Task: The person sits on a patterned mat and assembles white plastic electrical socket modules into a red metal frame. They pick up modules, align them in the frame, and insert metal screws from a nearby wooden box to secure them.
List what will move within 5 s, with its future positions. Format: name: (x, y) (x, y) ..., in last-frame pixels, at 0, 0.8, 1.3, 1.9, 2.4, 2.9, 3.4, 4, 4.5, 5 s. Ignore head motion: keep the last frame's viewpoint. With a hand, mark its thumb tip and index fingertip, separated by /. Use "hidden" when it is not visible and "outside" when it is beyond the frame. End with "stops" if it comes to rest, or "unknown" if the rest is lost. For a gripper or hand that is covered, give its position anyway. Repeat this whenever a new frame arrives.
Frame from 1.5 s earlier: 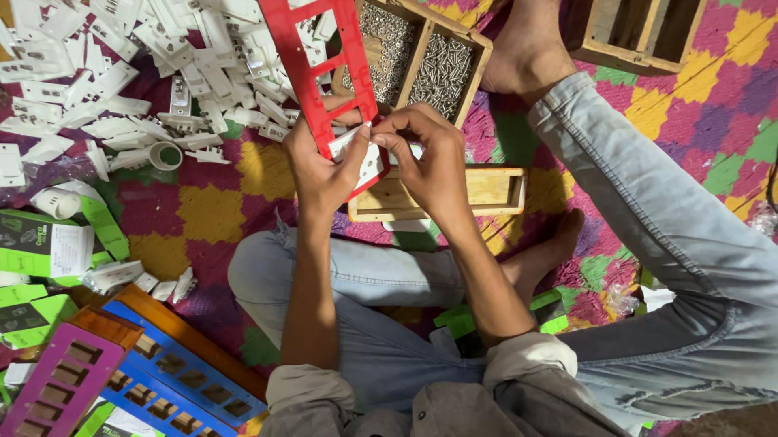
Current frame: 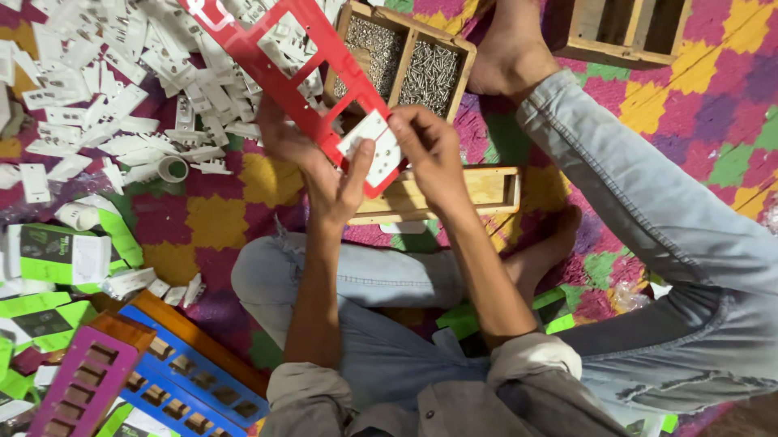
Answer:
red switchboard frame with white socket modules: (301, 79) (352, 160) (250, 78) (324, 121) (351, 122) (361, 122) stops
left hand: (366, 140)/(298, 95) (434, 216)/(450, 139) (180, 76)/(247, 29) (276, 95)/(326, 65) (303, 97)/(348, 69) (315, 99)/(358, 77) (314, 99)/(365, 81) (309, 104)/(357, 81) stops
right hand: (393, 121)/(384, 125) (487, 106)/(475, 120) (384, 76)/(377, 64) (370, 78)/(361, 65) (391, 90)/(393, 80) (378, 82)/(378, 67) (375, 82)/(385, 75) (372, 122)/(383, 81) (367, 119)/(385, 89) (369, 121)/(382, 82)

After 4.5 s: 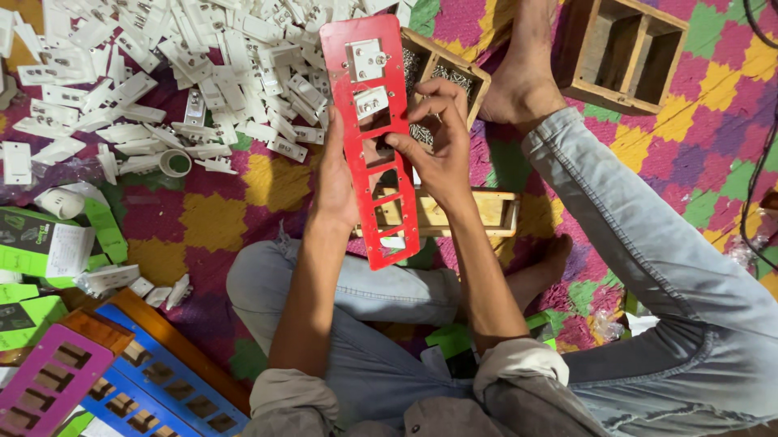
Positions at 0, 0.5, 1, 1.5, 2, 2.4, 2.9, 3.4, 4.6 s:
red switchboard frame with white socket modules: (373, 140) (372, 141) (377, 137) (349, 158) (353, 156) (358, 155) (363, 151) (368, 150) (371, 157)
left hand: (327, 112)/(374, 94) (328, 113)/(374, 95) (339, 118)/(336, 86) (343, 114)/(306, 88) (355, 115)/(319, 95) (364, 119)/(329, 94) (371, 125)/(339, 100) (385, 129)/(356, 112) (384, 132)/(355, 112)
right hand: (384, 135)/(404, 109) (383, 137)/(401, 102) (382, 158)/(388, 106) (389, 157)/(382, 139) (443, 104)/(447, 90) (446, 104)/(454, 103) (433, 118)/(430, 114) (400, 124)/(397, 116) (397, 126)/(395, 119)

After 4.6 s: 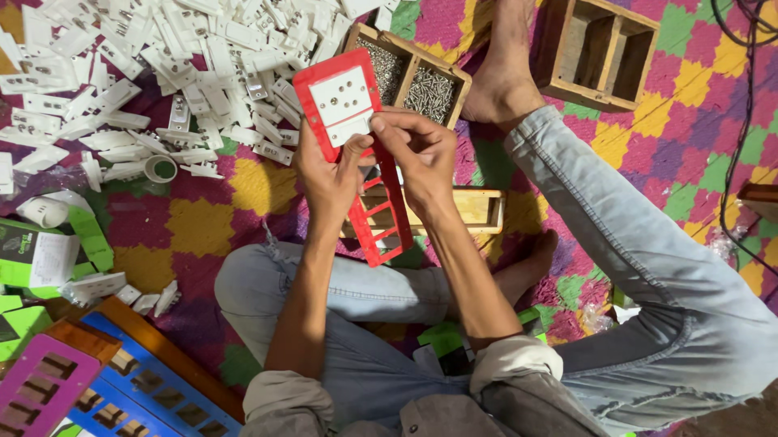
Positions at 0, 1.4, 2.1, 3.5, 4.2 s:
red switchboard frame with white socket modules: (356, 158) (346, 170) (345, 169) (349, 170) (352, 168)
left hand: (368, 132)/(339, 114) (350, 124)/(329, 108) (349, 123)/(327, 104) (354, 124)/(331, 109) (358, 123)/(335, 104)
right hand: (380, 127)/(378, 120) (409, 125)/(411, 119) (416, 131)/(414, 125) (414, 119)/(424, 121) (392, 133)/(387, 123)

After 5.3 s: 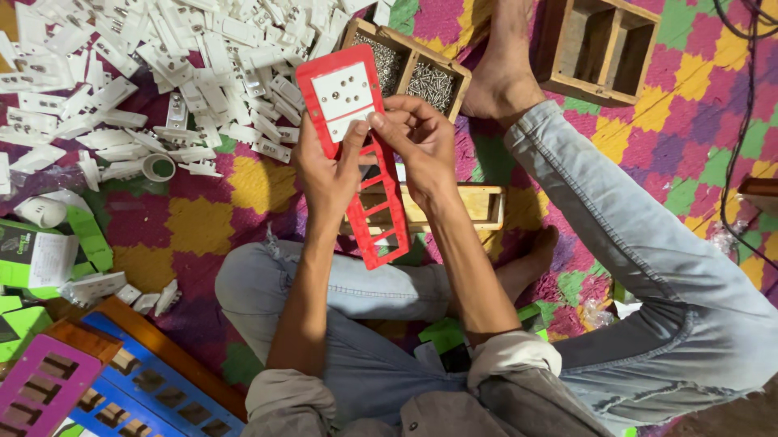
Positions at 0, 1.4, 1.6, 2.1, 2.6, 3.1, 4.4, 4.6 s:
red switchboard frame with white socket modules: (356, 158) (475, 200) (489, 197) (519, 178) outside (273, 21) (287, 40) (294, 41)
left hand: (361, 122)/(342, 106) (426, 207)/(416, 126) (428, 212)/(423, 136) (441, 215)/(433, 151) (287, 116)/(324, 82) (273, 115)/(326, 77) (264, 111)/(327, 77) (267, 110)/(332, 78)
right hand: (378, 121)/(383, 104) (442, 129)/(432, 120) (449, 135)/(436, 130) (476, 116)/(460, 114) outside (431, 49)/outside (366, 98)/(359, 76) (369, 95)/(362, 75)

